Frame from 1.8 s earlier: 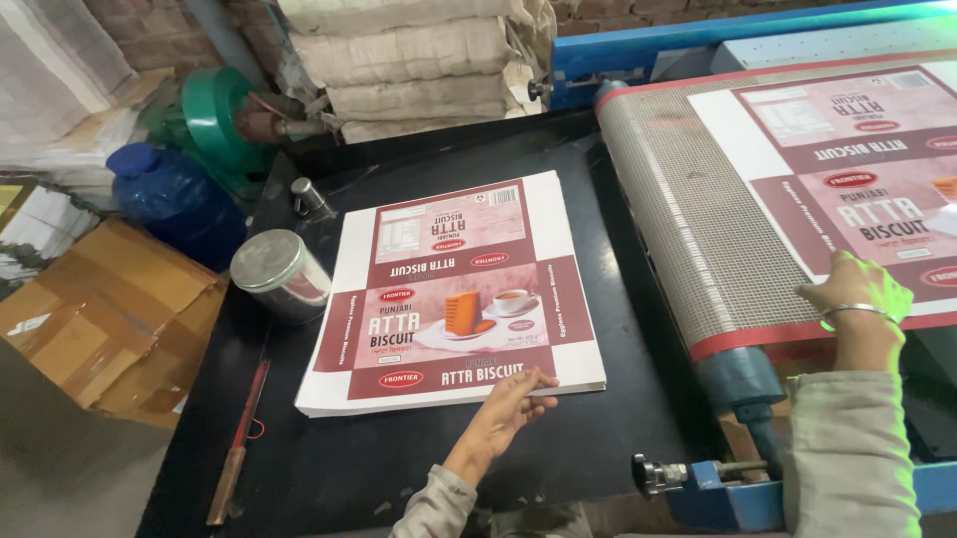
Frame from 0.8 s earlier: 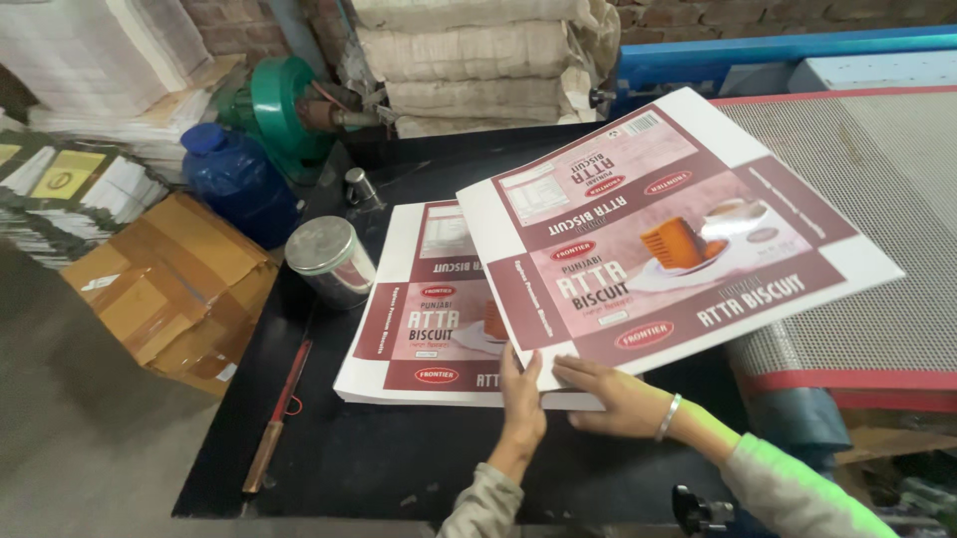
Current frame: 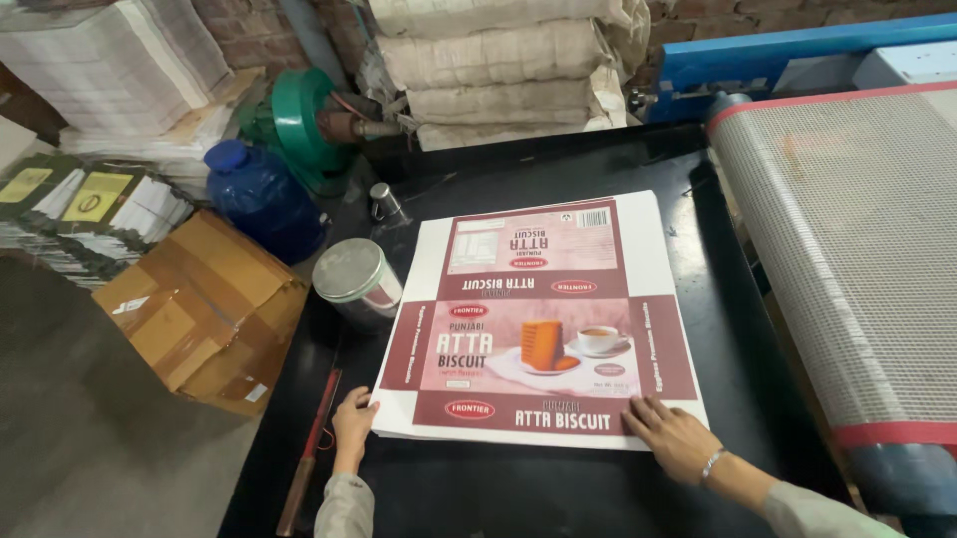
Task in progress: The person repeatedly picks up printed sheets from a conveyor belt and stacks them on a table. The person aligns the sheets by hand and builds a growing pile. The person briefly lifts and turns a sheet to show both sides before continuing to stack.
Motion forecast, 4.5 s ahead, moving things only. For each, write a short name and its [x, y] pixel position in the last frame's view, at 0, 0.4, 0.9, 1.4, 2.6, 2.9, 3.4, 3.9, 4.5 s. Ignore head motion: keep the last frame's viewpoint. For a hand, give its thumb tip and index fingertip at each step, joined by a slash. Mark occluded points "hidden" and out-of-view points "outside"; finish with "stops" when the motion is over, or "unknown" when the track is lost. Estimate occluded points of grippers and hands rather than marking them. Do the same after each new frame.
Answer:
printed biscuit carton sheet: hidden hidden hidden hidden outside outside [825, 291] [637, 275] [528, 309]
left hand: [379, 395]/[367, 383] [399, 437]/[375, 386] [404, 445]/[384, 396] [436, 436]/[414, 377] [528, 379]/[511, 371] [570, 372]/[568, 369] [688, 418]/[637, 356] [450, 357]/[448, 350] [388, 404]/[376, 397]
right hand: [665, 450]/[630, 410] [666, 454]/[652, 386] [682, 465]/[660, 376] [663, 412]/[651, 351] [900, 312]/[944, 286] [925, 325]/[947, 326] [648, 366]/[639, 342] [678, 417]/[626, 357] [696, 445]/[645, 396]

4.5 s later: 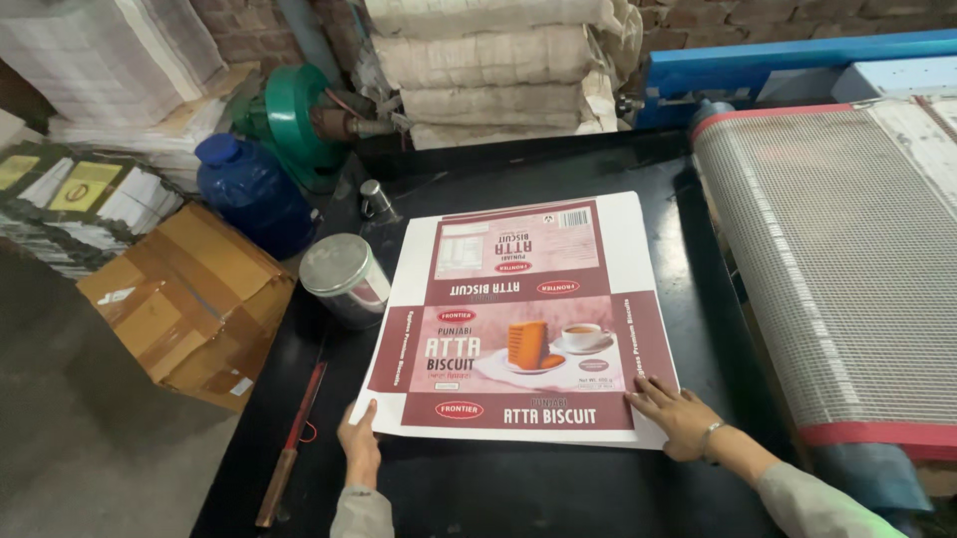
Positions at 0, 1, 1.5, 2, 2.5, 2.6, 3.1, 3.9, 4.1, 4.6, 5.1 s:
printed biscuit carton sheet: hidden hidden outside outside outside outside outside [610, 286] [526, 278] [528, 288] [524, 293]
left hand: [376, 395]/[365, 388] [380, 435]/[370, 376] [514, 407]/[504, 361] [528, 402]/[515, 370] [526, 395]/[520, 381] [523, 396]/[518, 383] [586, 396]/[568, 371] [433, 388]/[428, 378] [382, 390]/[376, 383] [394, 395]/[344, 362] [383, 421]/[382, 370]
right hand: [679, 443]/[631, 393] [666, 427]/[647, 366] [740, 362]/[750, 315] [781, 333]/[787, 304] [897, 328]/[939, 307] [910, 345]/outside [797, 322]/[800, 330] [695, 407]/[640, 363] [674, 403]/[640, 369] [667, 431]/[632, 406] [663, 423]/[670, 367]

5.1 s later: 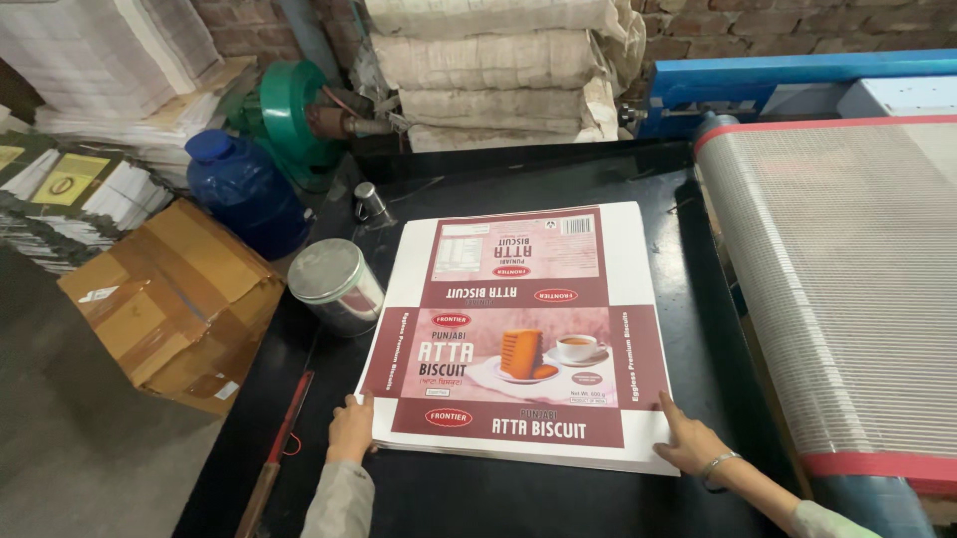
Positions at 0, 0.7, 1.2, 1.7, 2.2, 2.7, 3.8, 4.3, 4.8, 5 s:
printed biscuit carton sheet: hidden hidden outside outside outside outside [510, 314] [507, 307] [507, 312] [507, 319]
left hand: [369, 442]/[369, 388] [505, 413]/[492, 371] [517, 425]/[500, 389] [516, 426]/[499, 389] [516, 427]/[500, 393] [619, 439]/[603, 401] [357, 397]/[347, 385] [368, 404]/[360, 385] [361, 415]/[347, 395] [363, 412]/[348, 394]
right hand: [658, 449]/[665, 390] [730, 391]/[738, 340] [725, 365]/[725, 339] [758, 351]/[757, 330] [936, 372]/outside [834, 326]/[849, 341] [663, 449]/[634, 416] [643, 442]/[627, 414] [663, 439]/[671, 392] [658, 434]/[661, 379]

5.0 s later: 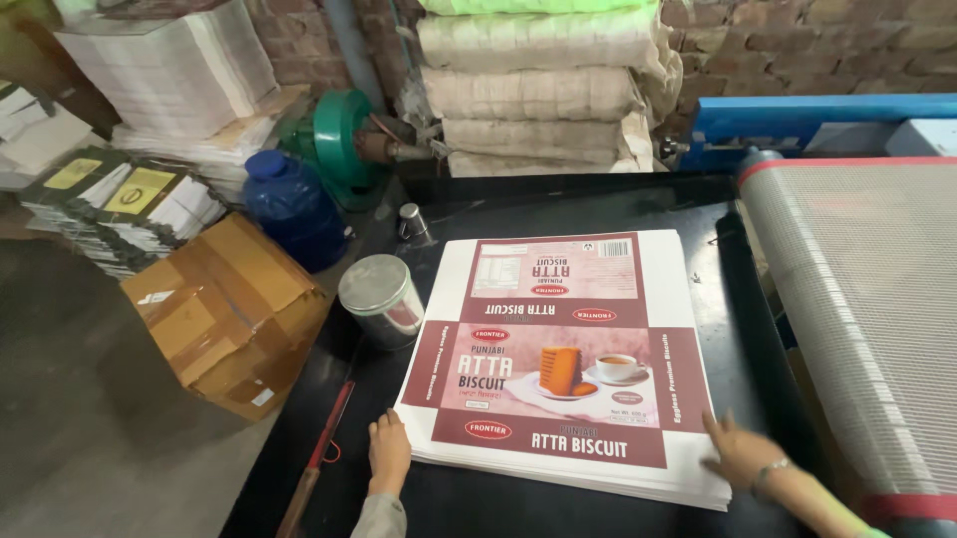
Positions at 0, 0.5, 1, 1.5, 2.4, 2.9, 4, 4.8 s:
printed biscuit carton sheet: hidden hidden outside outside outside outside [563, 343] [557, 335]
left hand: [403, 418]/[389, 399] [543, 456]/[525, 425] [563, 475]/[532, 432] [559, 477]/[530, 434] [678, 463]/[673, 454] [794, 411]/[790, 413] [405, 421]/[390, 401] [399, 448]/[399, 416]
right hand: [702, 462]/[705, 405] [804, 411]/[805, 377] [776, 426]/[772, 405] [674, 471]/[689, 436] [902, 405]/[953, 393] [862, 377]/[891, 347] [682, 487]/[644, 453] [681, 502]/[685, 418]

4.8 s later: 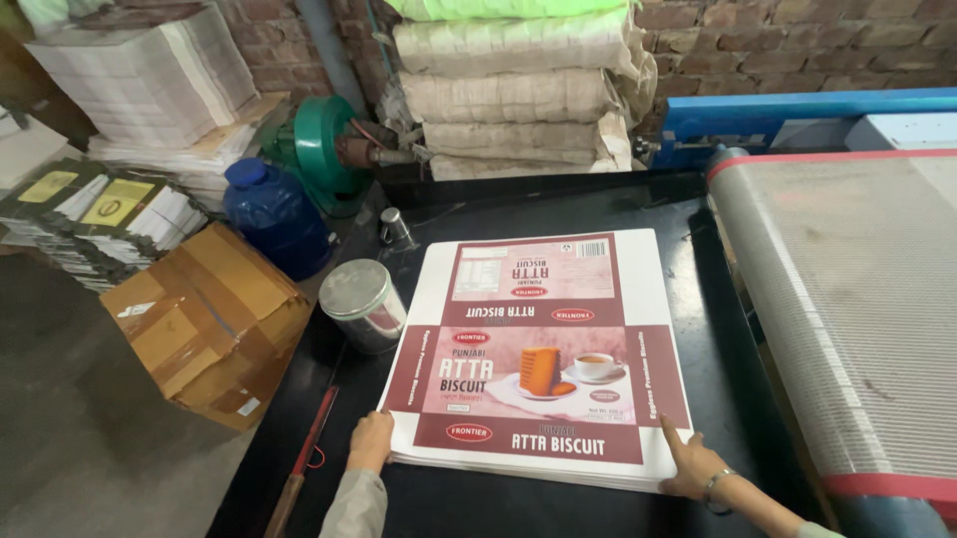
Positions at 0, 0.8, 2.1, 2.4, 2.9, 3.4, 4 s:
printed biscuit carton sheet: hidden outside outside outside [865, 292] [602, 290] [530, 328]
left hand: [385, 450]/[384, 419] [514, 461]/[493, 397] [529, 441]/[511, 422] [584, 434]/[578, 427] [704, 396]/[699, 384] [430, 378]/[431, 362] [395, 426]/[367, 396]
right hand: [660, 492]/[663, 410] [709, 407]/[719, 336] [879, 381]/[906, 343] [860, 374]/[880, 344] [733, 411]/[748, 349] [704, 418]/[664, 373] [665, 473]/[631, 427]

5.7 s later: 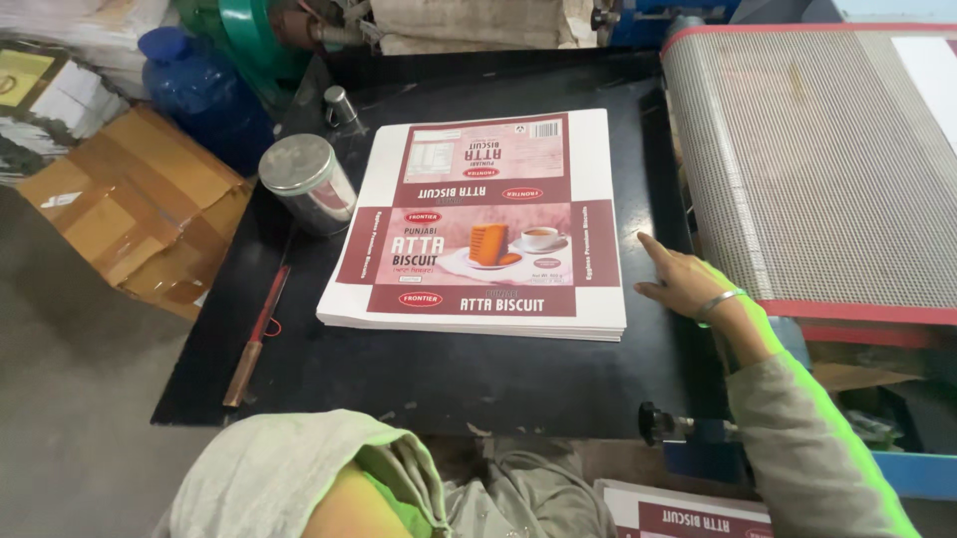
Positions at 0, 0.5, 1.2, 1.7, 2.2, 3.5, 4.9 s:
printed biscuit carton sheet: [933, 97] [933, 97] [881, 140] [806, 146] [636, 170] [475, 203] [526, 163]
right hand: [639, 287]/[646, 227] [644, 284]/[652, 225] [772, 232]/[798, 197] [697, 241]/[722, 199] [625, 304]/[596, 247] [602, 297]/[608, 248] [685, 236]/[699, 190]

